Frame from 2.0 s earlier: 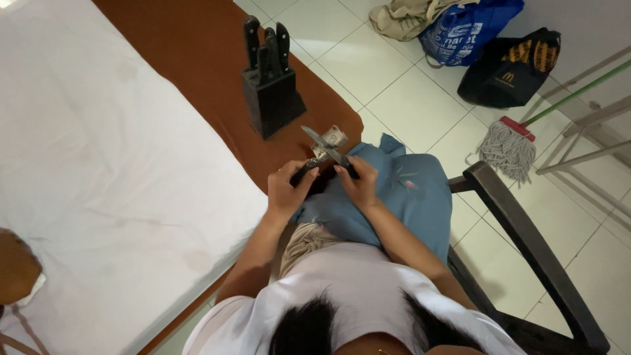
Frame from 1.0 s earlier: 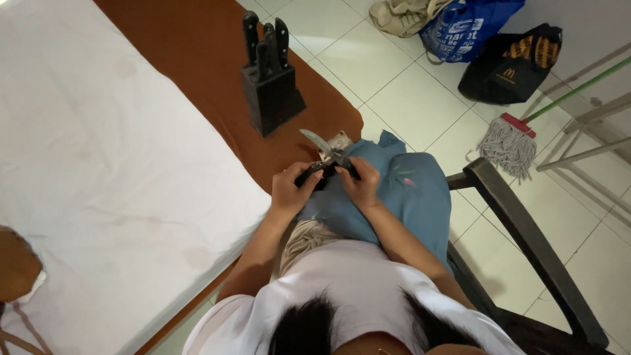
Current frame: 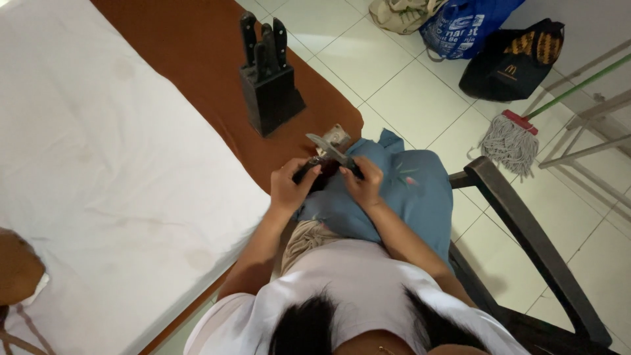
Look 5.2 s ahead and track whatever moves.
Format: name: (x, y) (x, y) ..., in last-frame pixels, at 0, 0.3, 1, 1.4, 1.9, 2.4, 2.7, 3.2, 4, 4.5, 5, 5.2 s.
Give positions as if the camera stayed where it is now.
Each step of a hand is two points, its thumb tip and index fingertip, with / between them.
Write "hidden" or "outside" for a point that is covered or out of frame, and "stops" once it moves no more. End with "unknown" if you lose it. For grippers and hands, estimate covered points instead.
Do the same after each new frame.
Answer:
metal knife sharpener with black handle: (324, 152) (307, 139) (314, 144) (317, 149) (310, 143) (327, 155) (316, 144) (324, 154) (319, 150) (313, 142) (327, 153) (328, 153)
left hand: (321, 163)/(314, 162) (304, 156)/(301, 153) (310, 160)/(306, 157) (315, 163)/(308, 160) (306, 159)/(302, 157) (324, 168)/(318, 166) (313, 160)/(307, 156) (321, 168)/(314, 164) (315, 164)/(310, 163) (309, 159)/(305, 155) (322, 164)/(318, 165) (323, 163)/(317, 163)

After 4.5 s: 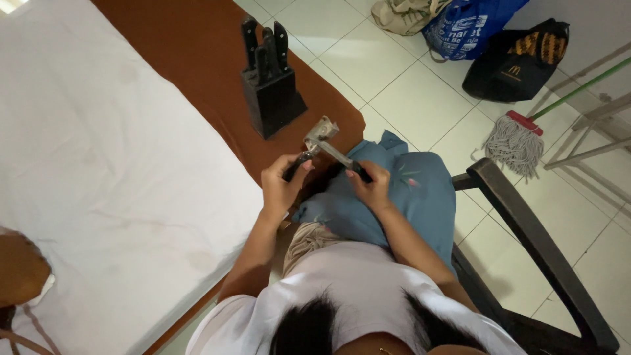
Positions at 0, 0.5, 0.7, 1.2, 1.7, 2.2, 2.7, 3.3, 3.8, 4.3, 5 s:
metal knife sharpener with black handle: (314, 144) (328, 155) (329, 154) (329, 156) (314, 142) (331, 157) (325, 152) (311, 145) (322, 146) (330, 128) (376, 110)
small black-handled knife: (345, 161) (342, 157) (346, 159) (344, 158) (345, 160) (348, 161) (343, 160) (346, 161) (348, 144) (350, 129) (405, 119)
left hand: (310, 161)/(306, 157) (323, 166)/(319, 167) (324, 164)/(318, 165) (325, 169)/(319, 167) (310, 160)/(306, 159) (328, 167)/(322, 165) (319, 166)/(313, 164) (307, 161)/(303, 159) (318, 157)/(316, 159) (327, 141)/(323, 140) (370, 133)/(366, 132)
right hand: (346, 169)/(354, 165) (344, 166)/(348, 165) (348, 168)/(354, 165) (345, 167)/(353, 164) (347, 166)/(354, 166) (347, 168)/(355, 169) (344, 168)/(353, 165) (347, 168)/(354, 167) (353, 151)/(358, 148) (359, 137)/(364, 137) (414, 124)/(413, 115)

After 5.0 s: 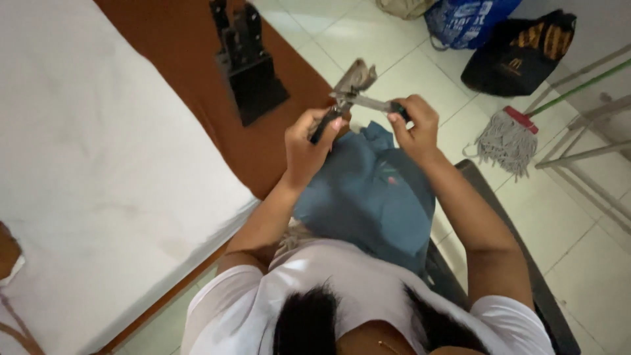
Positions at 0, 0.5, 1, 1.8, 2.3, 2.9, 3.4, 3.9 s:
metal knife sharpener with black handle: (345, 97) (371, 109) (372, 83) (385, 101) (374, 94) (363, 86) (388, 105) (366, 84)
small black-handled knife: (380, 106) (382, 107) (397, 90) (392, 101) (393, 96) (394, 94) (398, 110) (394, 93)
left hand: (337, 121)/(334, 119) (365, 125)/(360, 122) (367, 103)/(362, 98) (380, 115)/(366, 109) (369, 114)/(361, 109) (363, 106)/(358, 103) (381, 119)/(377, 114) (362, 105)/(355, 100)
right hand: (388, 112)/(389, 102) (392, 113)/(392, 109) (402, 95)/(405, 93) (400, 105)/(408, 105) (401, 102)/(400, 95) (403, 100)/(403, 93) (405, 112)/(409, 107) (402, 99)/(402, 94)

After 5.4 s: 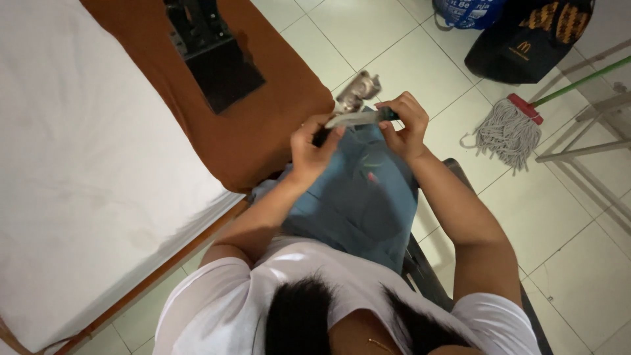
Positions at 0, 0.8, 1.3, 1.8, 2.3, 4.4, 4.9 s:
metal knife sharpener with black handle: (348, 105) (359, 111) (335, 88) (350, 109) (267, 99) hidden hidden
small black-handled knife: (369, 117) (369, 114) (372, 99) (364, 109) (378, 92) outside (255, 1)
black knife block: (219, 68) (219, 68) (219, 68) (219, 68) (219, 68) (208, 51) (209, 54)
left hand: (340, 124)/(335, 121) (350, 128)/(341, 124) (333, 114)/(327, 108) (344, 126)/(338, 121) (272, 114)/(270, 114) (266, 46)/(232, 17) (263, 49)/(235, 24)
right hand: (379, 125)/(376, 110) (377, 120)/(381, 114) (375, 105)/(379, 101) (371, 115)/(375, 114) (374, 112)/(383, 99) outside unknown

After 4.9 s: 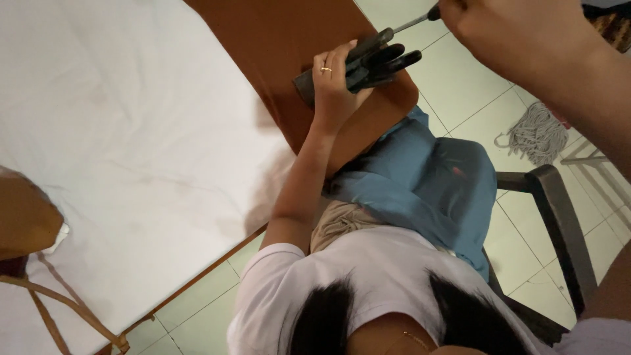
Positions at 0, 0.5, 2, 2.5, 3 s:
small black-handled knife: (403, 32) (391, 36) hidden hidden hidden
black knife block: (332, 79) (335, 80) (333, 61) (338, 56) (342, 55)
left hand: (371, 70)/(354, 45) (375, 75)/(358, 44) (369, 62)/(335, 15) (367, 57)/(331, 15) (367, 58)/(330, 12)

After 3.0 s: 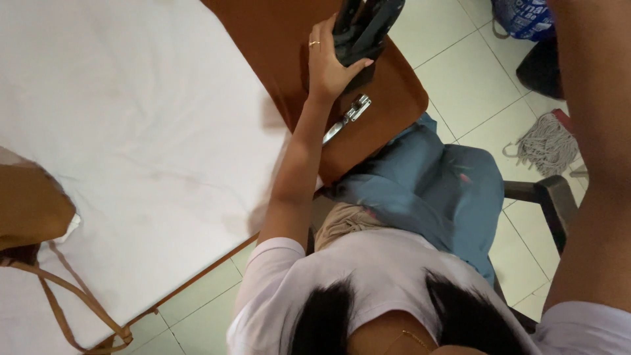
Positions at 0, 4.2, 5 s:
long black-handled knife: hidden (491, 46) (485, 136)
black knife block: (350, 56) (352, 69) (358, 74)
left hand: (374, 60)/(339, 14) (370, 59)/(336, 8) (356, 130)/(338, 110)
right hand: (458, 34)/(455, 23) outside/(616, 33) (513, 169)/(500, 173)

